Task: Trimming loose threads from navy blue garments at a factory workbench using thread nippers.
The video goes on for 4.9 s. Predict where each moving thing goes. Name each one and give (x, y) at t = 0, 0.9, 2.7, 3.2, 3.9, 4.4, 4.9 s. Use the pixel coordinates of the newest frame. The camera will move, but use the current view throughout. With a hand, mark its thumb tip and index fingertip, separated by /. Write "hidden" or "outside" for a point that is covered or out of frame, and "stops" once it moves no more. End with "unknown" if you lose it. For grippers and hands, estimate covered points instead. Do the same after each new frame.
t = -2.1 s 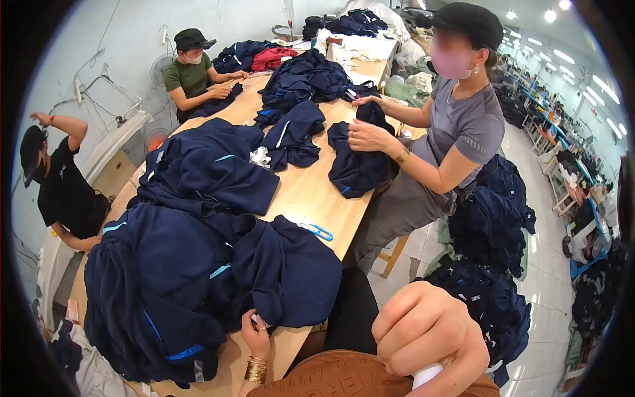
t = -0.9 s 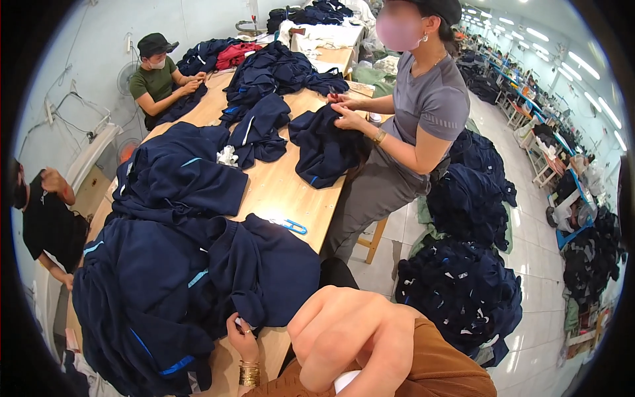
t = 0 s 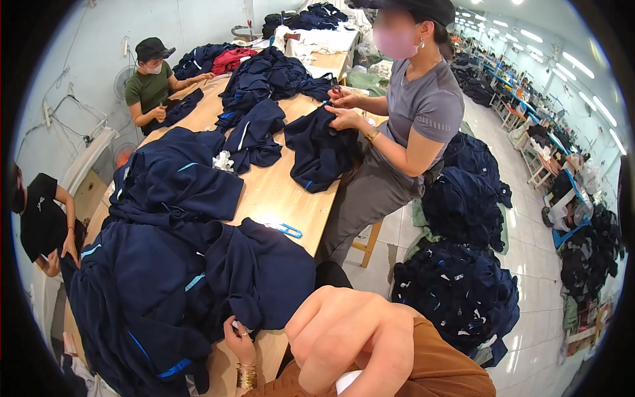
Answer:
white inhaler stick with purple band: (349, 382) (408, 359) hidden outside (366, 396) outside outside

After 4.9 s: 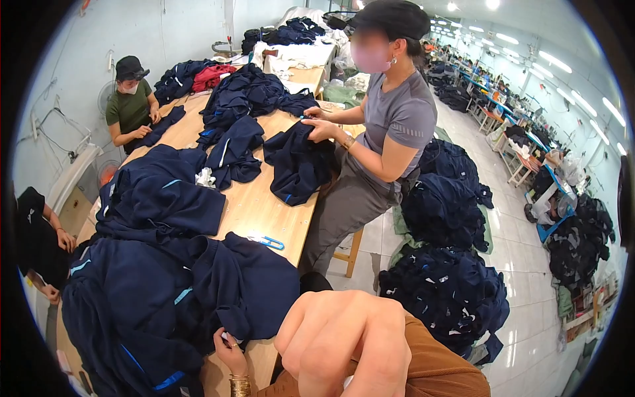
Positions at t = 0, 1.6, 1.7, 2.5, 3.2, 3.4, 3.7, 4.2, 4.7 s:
white inhaler stick with purple band: (348, 383) (425, 362) (428, 367) outside outside hidden hidden hidden outside
small white inhaler cap: (225, 335) (224, 336) (225, 335) (232, 335) (224, 341) (222, 343) (222, 344) (224, 353) (233, 346)
left hand: (227, 334)/(224, 330) (227, 335)/(224, 331) (228, 334)/(225, 330) (236, 333)/(235, 328) (225, 339)/(225, 331) (223, 340)/(223, 333) (223, 343)/(223, 335) (226, 351)/(227, 343) (230, 346)/(230, 335)

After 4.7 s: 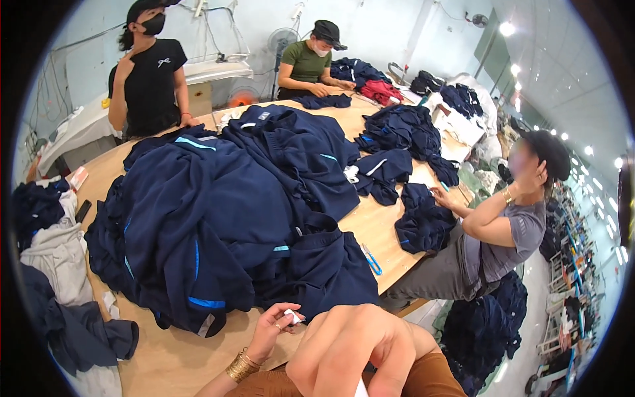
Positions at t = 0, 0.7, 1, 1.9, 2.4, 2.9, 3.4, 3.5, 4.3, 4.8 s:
white inhaler stick with purple band: (361, 389) (323, 314) (327, 323) (365, 349) (366, 370) (367, 389) outside outside hidden hidden
small white inhaler cap: (292, 317) (291, 308) (315, 316) (356, 343) (359, 365) (361, 384) outside outside hidden hidden
left hand: (290, 315)/(297, 308) (294, 305)/(294, 303) (321, 319)/(325, 302) (352, 340)/(360, 325) outside (359, 396)/(358, 389) outside/(361, 395) outside/(353, 390) (374, 383)/(372, 378) outside
right hand: outside (321, 319)/(327, 309) (321, 329)/(324, 321) (366, 352)/(360, 358) outside outside outside outside (367, 394)/outside outside

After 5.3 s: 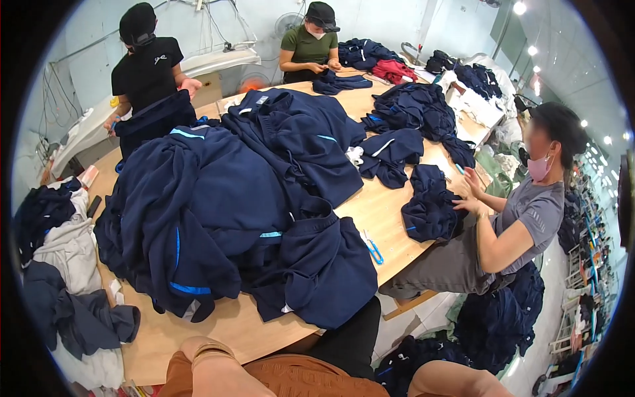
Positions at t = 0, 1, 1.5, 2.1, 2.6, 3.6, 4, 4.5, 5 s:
blue thread nippers: (373, 248) (373, 248) (373, 248) (373, 248) (373, 248) (372, 243) (366, 245) (421, 236) (386, 263)
navy shorts with white stripe: (320, 270) (320, 270) (320, 270) (320, 270) (320, 270) (320, 270) (326, 271) (317, 290) (315, 307)
left hand: outside outside outside/(253, 393) outside outside (311, 277)/(319, 265) (319, 228)/(313, 218) (340, 249)/(341, 248) (313, 270)/(323, 264)

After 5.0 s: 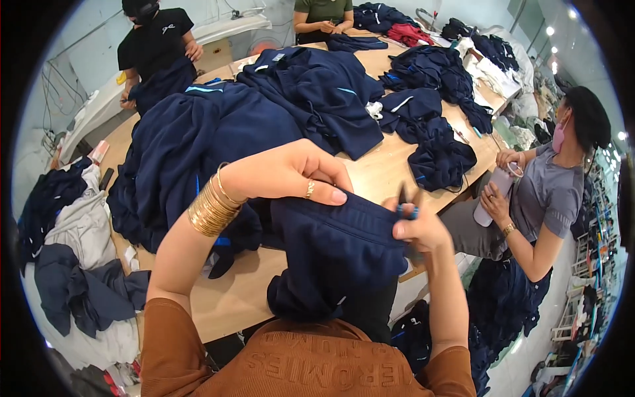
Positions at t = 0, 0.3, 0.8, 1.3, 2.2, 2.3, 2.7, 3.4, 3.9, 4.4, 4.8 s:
blue thread nippers: (408, 206) (508, 188) (522, 198) (519, 198) (463, 167) (464, 157) (428, 204) (383, 242) (381, 241) (382, 242) (394, 227)
navy shorts with white stripe: (337, 253) (366, 237) (351, 217) (360, 228) (365, 253) (372, 251) (333, 252) (337, 252) (338, 254) (339, 255) (344, 264)
left hand: (339, 205)/(348, 201) (261, 209)/(278, 200) (239, 158)/(231, 165) (232, 157)/(207, 158) (363, 247)/(366, 233) (359, 243)/(354, 238) (338, 210)/(346, 206) (349, 228)/(349, 211) (350, 231)/(349, 213) (348, 230)/(350, 213) (361, 226)/(356, 237)
right hand: (387, 233)/(382, 212) (485, 200)/(490, 187) (502, 206)/(503, 201) (499, 203)/(501, 199) (436, 198)/(430, 175) (435, 178)/(435, 164) (405, 204)/(406, 202) (375, 249)/(390, 235) (372, 248)/(388, 236) (375, 248)/(390, 236) (363, 239)/(374, 234)

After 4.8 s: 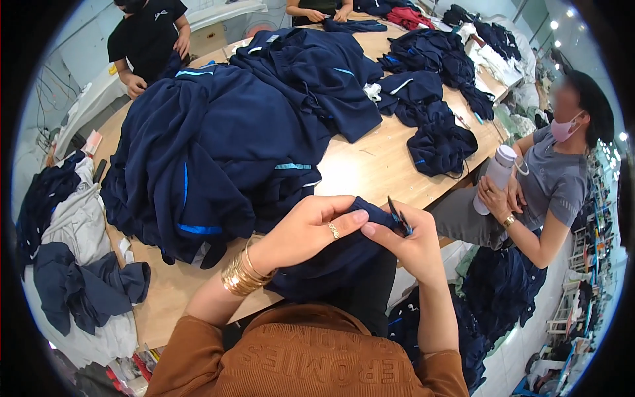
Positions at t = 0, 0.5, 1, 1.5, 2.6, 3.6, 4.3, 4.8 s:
blue thread nippers: (399, 217) (483, 208) (434, 208) (452, 203) (423, 236) (376, 254) (375, 253) (367, 221)
navy shorts with white stripe: (342, 253) (350, 233) (347, 240) (356, 240) (337, 240) (326, 255) (324, 258) (305, 215)
left hand: (362, 215)/(356, 226) (294, 208)/(292, 206) (347, 206)/(346, 207) (348, 229)/(354, 220) (318, 220)/(324, 216) (335, 241)/(344, 236) (337, 242)/(346, 239) (301, 142)/(307, 146)
right hand: (364, 229)/(376, 223) (465, 193)/(469, 198) (406, 220)/(407, 215) (421, 213)/(426, 212) (388, 235)/(391, 234) (358, 261)/(382, 248) (355, 264)/(381, 244) (336, 228)/(337, 207)

